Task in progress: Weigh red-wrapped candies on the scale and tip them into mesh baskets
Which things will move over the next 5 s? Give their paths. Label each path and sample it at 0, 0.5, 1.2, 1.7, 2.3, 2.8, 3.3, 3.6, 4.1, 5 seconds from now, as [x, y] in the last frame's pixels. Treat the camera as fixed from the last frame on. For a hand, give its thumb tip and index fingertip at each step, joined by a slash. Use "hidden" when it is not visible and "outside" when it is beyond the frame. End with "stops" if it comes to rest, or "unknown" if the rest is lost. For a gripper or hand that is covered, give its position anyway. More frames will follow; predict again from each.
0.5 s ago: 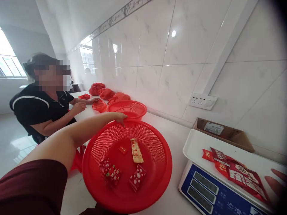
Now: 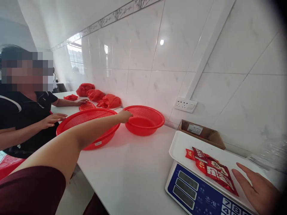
round red mesh basket: [143, 120] [151, 131] stops
small orange-red candy: [190, 154] [190, 154] [195, 153] [170, 142] [147, 132] stops
slim dark red candy: [200, 158] [200, 158] [200, 158] [200, 158] [205, 154] hidden hidden hidden hidden hidden
orange-red candy with gold lettering: [201, 166] [201, 166] [201, 166] [201, 166] [201, 166] [201, 166] [209, 167] [214, 168] [200, 156] [198, 149]
red and white candy packet: [220, 177] [220, 177] [220, 177] [220, 177] [220, 177] [220, 177] [220, 177] [225, 172] [221, 176] [220, 174]
left hand: [134, 122]/[134, 119] [173, 153]/[170, 140] [193, 159]/[200, 157] [165, 132]/[163, 129] [197, 153]/[204, 153] [168, 133]/[167, 131] [234, 188]/[229, 159] [227, 183]/[222, 166] [199, 163]/[204, 155] [195, 153]/[199, 147]

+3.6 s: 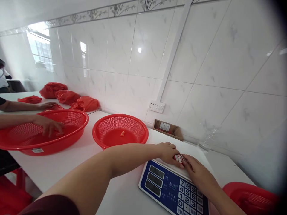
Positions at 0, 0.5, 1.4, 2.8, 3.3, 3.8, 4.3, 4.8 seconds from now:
orange-red candy with gold lettering: [174, 157] [165, 149] [163, 144] [126, 141] stops
dark red printed candy packet: [174, 152] [174, 152] [174, 152] [174, 152] [171, 147] [161, 142] [135, 131] [130, 141]
red and white candy packet: [179, 159] [177, 163] [176, 162] stops
left hand: [182, 167]/[180, 155] [164, 155]/[168, 148] [162, 147]/[165, 142] [176, 155]/[175, 149] [171, 150]/[170, 147] [160, 144]/[160, 142] [136, 130]/[135, 129] [140, 131]/[139, 130]
right hand: [184, 159]/[179, 156] [175, 163]/[174, 155] stops

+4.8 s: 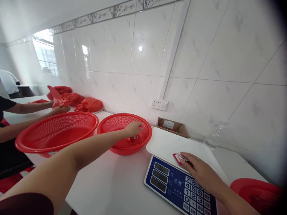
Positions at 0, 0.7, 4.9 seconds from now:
red and white candy packet: [179, 158] [187, 156] [123, 143]
left hand: [144, 129]/[142, 129] [185, 162]/[188, 151] outside
right hand: [181, 159]/[179, 154] [188, 153]/[184, 149] outside

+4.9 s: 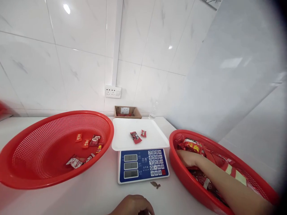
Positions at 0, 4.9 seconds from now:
right hand: [176, 165]/[172, 161] [182, 133]/[177, 142]

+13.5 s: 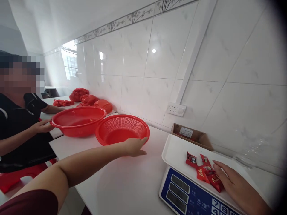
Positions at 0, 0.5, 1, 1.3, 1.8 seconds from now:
round red mesh basket: [122, 131] [129, 137] stops
large red candy packet: [214, 179] [214, 179] [215, 180] [221, 183] [213, 171]
left hand: [147, 153]/[147, 138] [167, 165]/[168, 149] [221, 190]/[211, 166] [227, 191]/[215, 172] [218, 179]/[207, 161]
right hand: [214, 163]/[209, 162] [212, 165]/[207, 164] [217, 163]/[211, 160] [221, 162]/[215, 159] [217, 164]/[212, 161]

